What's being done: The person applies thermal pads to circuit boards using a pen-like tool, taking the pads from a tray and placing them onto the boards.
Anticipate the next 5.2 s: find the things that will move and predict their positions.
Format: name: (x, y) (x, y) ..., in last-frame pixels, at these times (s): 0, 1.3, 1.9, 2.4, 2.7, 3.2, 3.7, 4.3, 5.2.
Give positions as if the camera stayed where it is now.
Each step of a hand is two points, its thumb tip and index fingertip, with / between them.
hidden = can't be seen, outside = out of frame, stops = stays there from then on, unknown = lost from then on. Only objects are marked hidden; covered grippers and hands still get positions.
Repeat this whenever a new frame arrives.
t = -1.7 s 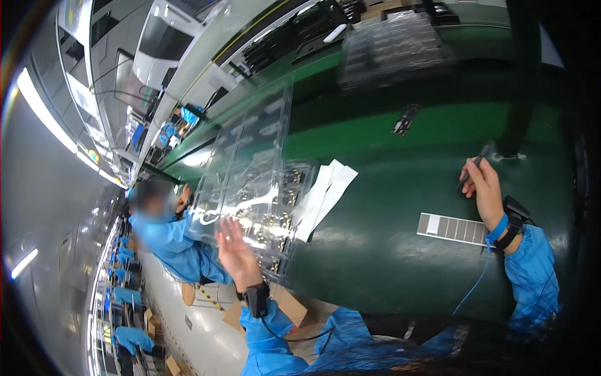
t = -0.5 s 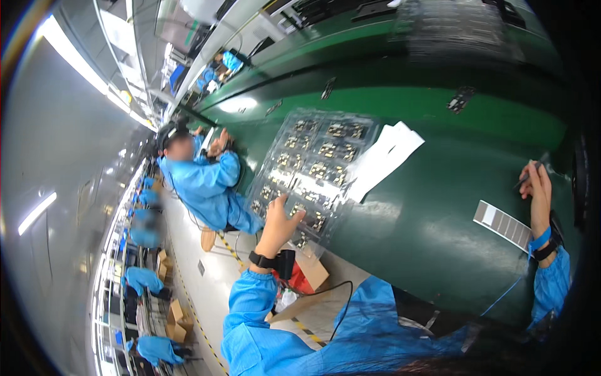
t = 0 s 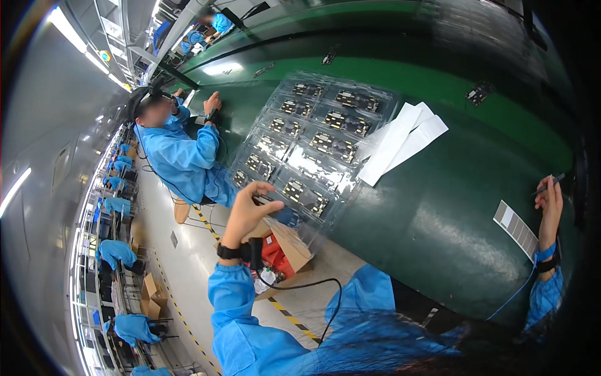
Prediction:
black tweezers: (548, 185) (541, 202) (537, 207) (532, 211) (514, 232) (554, 223) (546, 221) (511, 237) (532, 233)
strip of gray thermal pads: (517, 230) (517, 230) (517, 230) (517, 230) (514, 250) (495, 260) stops
black circuit board: (306, 197) (306, 197) (324, 177) (385, 191) (428, 201) (500, 221) (505, 231) stops
black circuit board: hidden hidden hidden hidden hidden (502, 215) (515, 200) (504, 208) (504, 208)
black circuit board: hidden hidden hidden hidden hidden (506, 208) (522, 192) (531, 184) (512, 185)
left hand: (281, 207)/(269, 187) (304, 169)/(303, 159) (316, 184)/(322, 154) (356, 135)/(361, 110) (397, 127)/(391, 103) (496, 219)/(499, 201) (518, 198)/(520, 186) (533, 179)/(535, 177) (485, 265)/(491, 243)
right hand: (549, 180)/(543, 182) (545, 196)/(538, 195) (547, 190)/(538, 191) (533, 203)/(521, 210) (513, 231)/(502, 235) (560, 214)/(550, 216) (549, 214)/(538, 219) (508, 242)/(503, 241) (527, 235)/(521, 232)

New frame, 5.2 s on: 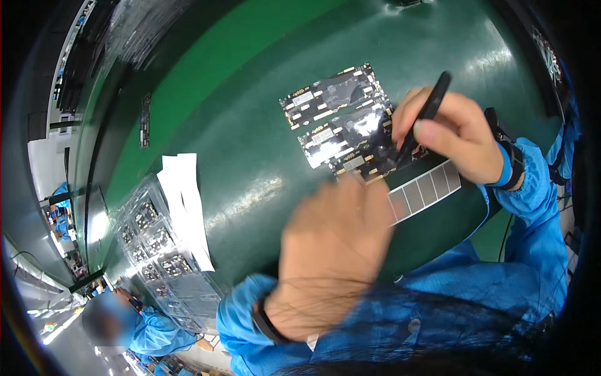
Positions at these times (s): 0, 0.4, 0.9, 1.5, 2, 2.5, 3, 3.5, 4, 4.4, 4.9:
black tweezers: (423, 118) (419, 164) (418, 173) (384, 99) (355, 103) (354, 109) (359, 107) (416, 141) (413, 163) (408, 165) (375, 97)
strip of gray thermal pads: (404, 201) (417, 185) (424, 180) (418, 175) (415, 180) (415, 180) (415, 180) (413, 180) (423, 180) (419, 179) (423, 176)
left hand: (390, 220)/(370, 192) (443, 255)/(440, 206) (442, 243)/(445, 205) (447, 238)/(441, 196) (415, 198)/(397, 168) (413, 204)/(399, 174) (420, 217)/(391, 180) (421, 249)/(398, 214) (431, 249)/(425, 216) (429, 244)/(424, 216) (430, 236)/(422, 202)
right hand: (417, 135)/(403, 134) (413, 184)/(400, 170) (409, 193)/(403, 179) (378, 121)/(371, 112) (353, 123)/(347, 116) (351, 127)/(347, 122) (356, 129)/(351, 122) (400, 177)/(394, 151) (403, 192)/(398, 176) (403, 191)/(397, 175) (371, 120)/(368, 113)

